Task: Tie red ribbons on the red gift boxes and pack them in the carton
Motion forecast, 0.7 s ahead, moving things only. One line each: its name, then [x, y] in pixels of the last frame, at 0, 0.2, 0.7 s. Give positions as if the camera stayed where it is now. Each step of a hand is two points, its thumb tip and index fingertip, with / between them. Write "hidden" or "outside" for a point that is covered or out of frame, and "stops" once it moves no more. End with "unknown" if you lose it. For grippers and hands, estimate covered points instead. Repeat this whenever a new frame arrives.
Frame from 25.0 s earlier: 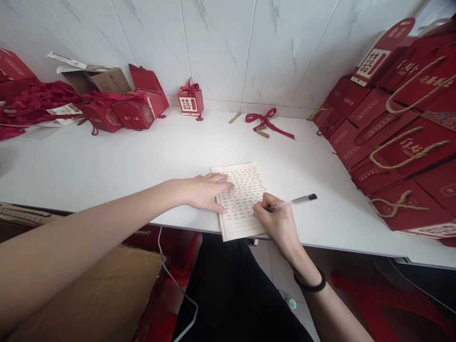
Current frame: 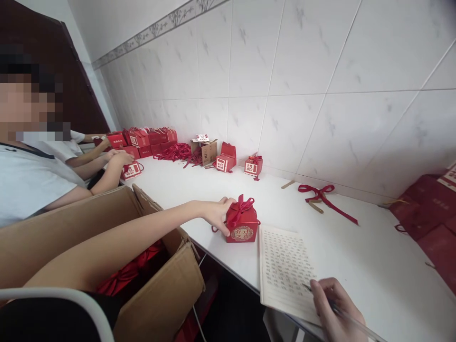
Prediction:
pen with black cap: [346, 316] [357, 327] [271, 230]
red gift box with round gold emblem: [242, 223] [247, 228] [244, 234]
left hand: [227, 238]/[239, 208] [235, 237]/[240, 216] [238, 217]/[241, 209]
right hand: [314, 281]/[320, 303] [301, 278]/[300, 292] [266, 226]/[268, 225]

